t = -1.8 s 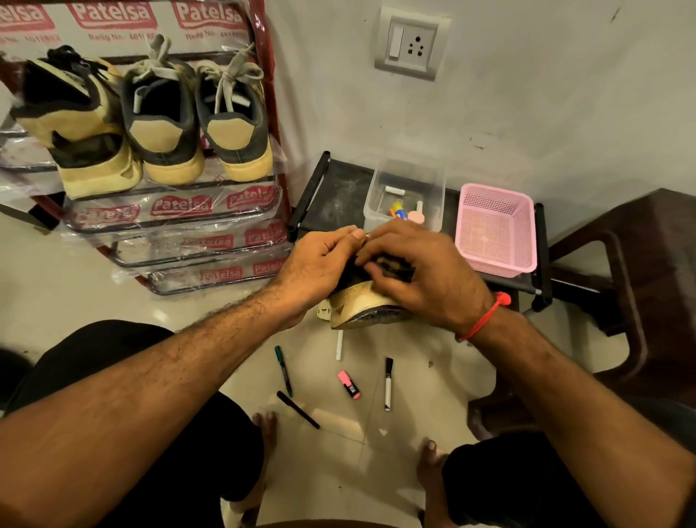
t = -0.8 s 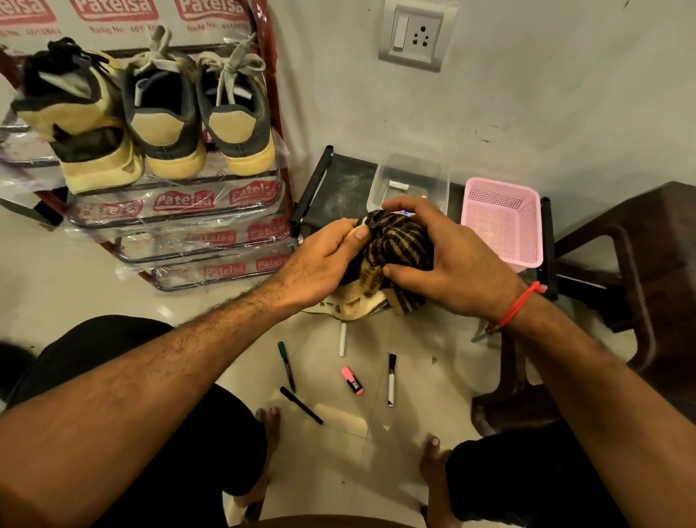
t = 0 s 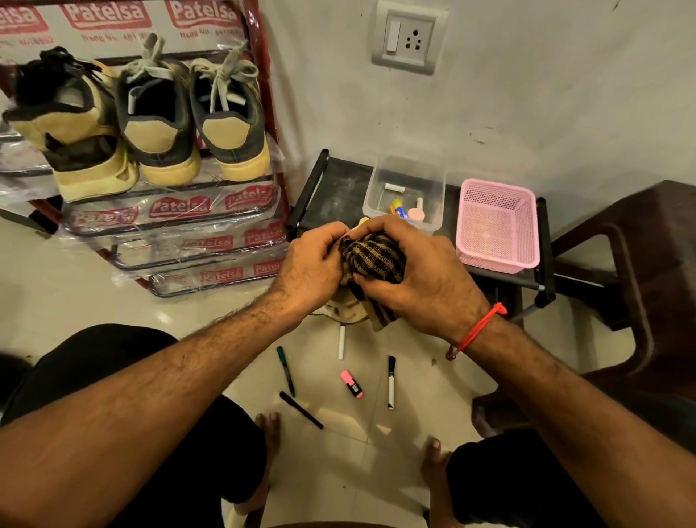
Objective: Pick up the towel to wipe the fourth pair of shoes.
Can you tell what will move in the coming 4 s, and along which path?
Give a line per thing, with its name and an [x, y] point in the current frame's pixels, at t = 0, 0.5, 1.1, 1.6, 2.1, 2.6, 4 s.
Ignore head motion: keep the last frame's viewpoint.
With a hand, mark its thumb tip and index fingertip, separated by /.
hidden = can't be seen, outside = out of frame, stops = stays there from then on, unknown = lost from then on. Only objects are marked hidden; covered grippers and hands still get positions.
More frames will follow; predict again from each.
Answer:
yellow and gray sneaker with black laces: [344, 300] [373, 271] [335, 304] [331, 275] [337, 290] [335, 299] [331, 260]
brown and black striped towel: [372, 263] [416, 228] [371, 262] [352, 299] [374, 276] [397, 234] [338, 290]
left hand: [340, 242]/[356, 251] [359, 222]/[359, 251] [344, 225]/[344, 253] [350, 216]/[350, 243] [360, 237]/[347, 265] [341, 213]/[316, 259] [305, 184]/[302, 230]
right hand: [353, 277]/[357, 231] [406, 243]/[413, 211] [366, 275]/[359, 228] [341, 313]/[331, 267] [366, 294]/[359, 246] [386, 245]/[395, 203] [332, 323]/[323, 279]

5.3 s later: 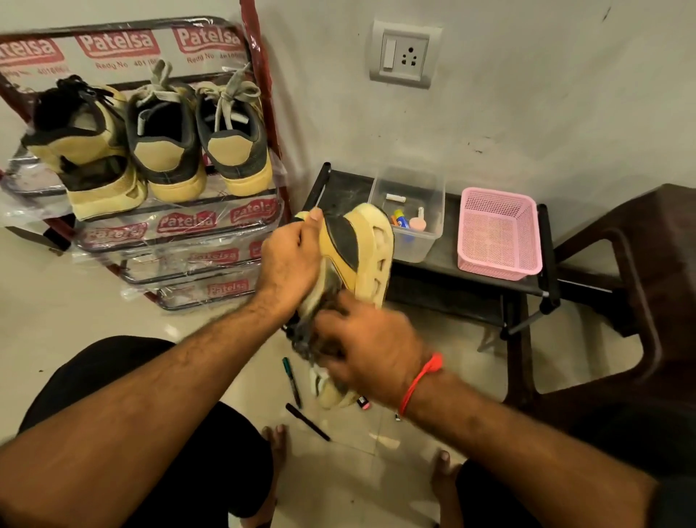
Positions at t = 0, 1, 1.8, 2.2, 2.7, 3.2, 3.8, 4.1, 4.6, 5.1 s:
yellow and gray sneaker with black laces: [344, 278] [325, 266] [318, 283] [314, 288] [338, 313] [324, 312] [338, 301] [327, 281] [331, 271] [366, 277]
brown and black striped towel: [324, 321] [332, 299] [343, 306] [353, 317] [357, 276] [343, 310] [321, 327] [338, 334] [370, 294] [407, 252]
left hand: [314, 204]/[312, 249] [291, 193]/[302, 232] [266, 202]/[281, 233] [249, 202]/[261, 226] [287, 211]/[296, 238] [286, 215]/[291, 240] [304, 218]/[303, 243] [269, 211]/[275, 228] [260, 213]/[280, 226] [356, 237]/[347, 241]
right hand: [309, 365]/[309, 339] [329, 303]/[332, 271] [334, 319]/[333, 289] [337, 335]/[339, 309] [343, 298]/[345, 267] [334, 328]/[331, 297] [321, 351]/[310, 320] [332, 362]/[320, 336] [353, 298]/[353, 280] [396, 245]/[399, 234]

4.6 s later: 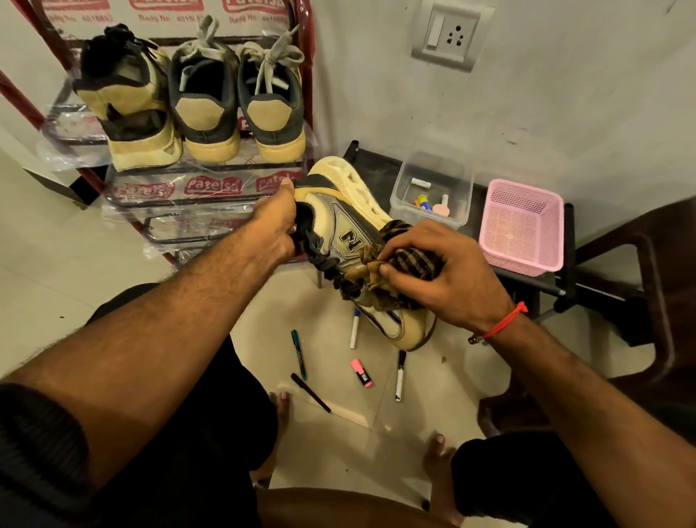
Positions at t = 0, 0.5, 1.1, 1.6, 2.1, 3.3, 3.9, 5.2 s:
yellow and gray sneaker with black laces: [357, 245] [393, 252] [394, 250] [344, 241] [359, 244] [389, 234] [369, 238] [383, 213]
brown and black striped towel: [400, 267] [437, 232] [451, 217] [437, 236] [407, 222] [414, 216] [410, 236] [356, 264]
left hand: [294, 180]/[310, 196] [390, 211]/[376, 216] [397, 212]/[367, 228] [349, 173]/[334, 206] [366, 176]/[353, 214] [397, 179]/[406, 218] [390, 237]/[360, 232] [355, 168]/[353, 187]
right hand: [384, 268]/[384, 252] [428, 223]/[432, 213] [441, 205]/[446, 197] [419, 245]/[418, 224] [393, 249]/[396, 218] [403, 234]/[409, 207] [395, 251]/[398, 229] [361, 279]/[357, 248]

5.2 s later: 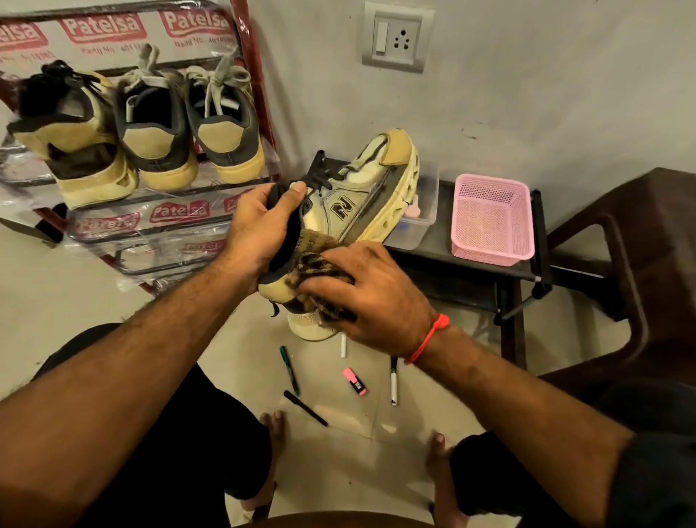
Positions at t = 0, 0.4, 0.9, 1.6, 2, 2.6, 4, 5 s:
yellow and gray sneaker with black laces: [344, 223] [334, 219] [336, 230] [321, 233] [332, 230] [345, 260] [352, 265] [335, 249]
brown and black striped towel: [319, 279] [342, 266] [317, 286] [325, 283] [327, 287] [385, 221] [420, 203] [351, 268]
left hand: [308, 182]/[310, 201] [287, 176]/[292, 186] [295, 185]/[299, 203] [277, 188]/[281, 202] [290, 186]/[296, 201] [303, 195]/[310, 214] [324, 202]/[332, 212] [305, 201]/[316, 211]
right hand: [326, 293]/[319, 262] [326, 294]/[324, 267] [305, 317]/[301, 287] [309, 283]/[311, 269] [316, 273]/[316, 264] [361, 231]/[365, 217] [392, 222]/[393, 192] [343, 294]/[340, 265]

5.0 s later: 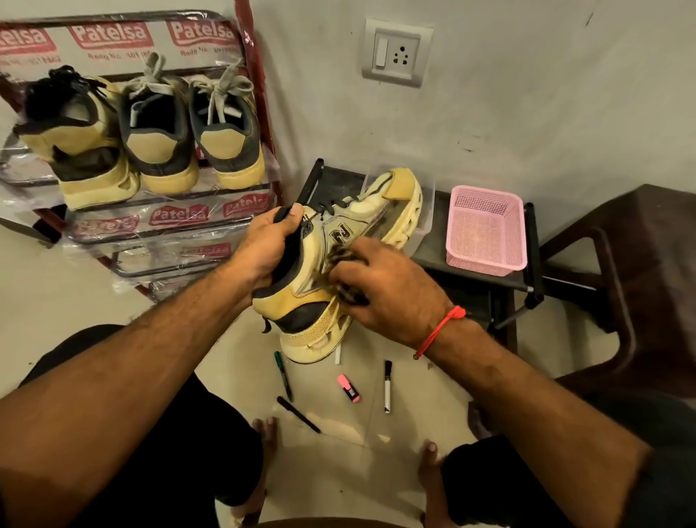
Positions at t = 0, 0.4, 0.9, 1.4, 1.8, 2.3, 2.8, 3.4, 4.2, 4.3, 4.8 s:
yellow and gray sneaker with black laces: [332, 256] [344, 270] [332, 257] [323, 261] [320, 259] [329, 251] [335, 245] [336, 274] [327, 263] [349, 252] [375, 234]
brown and black striped towel: [347, 274] [401, 223] [364, 238] [359, 262] [347, 274] [333, 281] [318, 282] [360, 243] [370, 252] [405, 226] [432, 201]
left hand: [304, 208]/[314, 218] [318, 212]/[327, 221] [298, 201]/[310, 210] [294, 199]/[304, 212] [296, 201]/[305, 215] [297, 201]/[309, 213] [301, 198]/[311, 209] [315, 204]/[326, 215] [295, 195]/[307, 210] [315, 189]/[327, 208] [375, 290]/[365, 255]
right hand: [338, 300]/[336, 271] [390, 236]/[387, 193] [340, 270]/[363, 200] [386, 271]/[355, 227] [378, 273]/[346, 239] [342, 296]/[318, 272] [338, 296]/[311, 269] [384, 251]/[362, 224] [368, 262]/[357, 227] [397, 242]/[388, 204] [423, 221]/[414, 182]

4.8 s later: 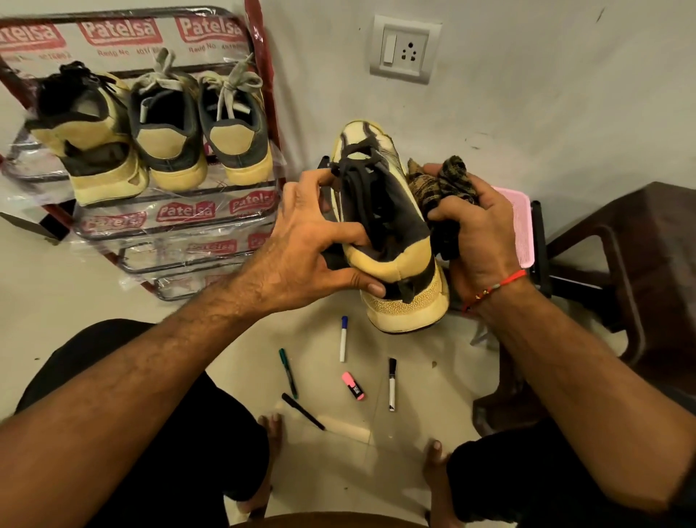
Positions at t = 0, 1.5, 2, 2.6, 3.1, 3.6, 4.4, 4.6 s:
yellow and gray sneaker with black laces: [386, 229] [331, 288] [313, 307] [325, 298] [326, 293] [320, 291] [370, 289] [359, 295]
brown and black striped towel: [443, 196] [373, 244] [353, 257] [343, 262] [369, 231] [343, 259] [391, 227] [378, 237]
left hand: [387, 284]/[376, 250] [351, 220]/[345, 244] [335, 205]/[327, 241] [311, 189]/[317, 228] [336, 199]/[338, 235] [316, 194]/[315, 233] [373, 258]/[366, 262] [358, 253]/[353, 254]
right hand: [433, 217]/[425, 178] [380, 258]/[360, 217] [348, 287]/[340, 252] [336, 294]/[326, 268] [368, 242]/[361, 203] [350, 285]/[340, 232] [379, 231]/[375, 213] [368, 244]/[363, 228]

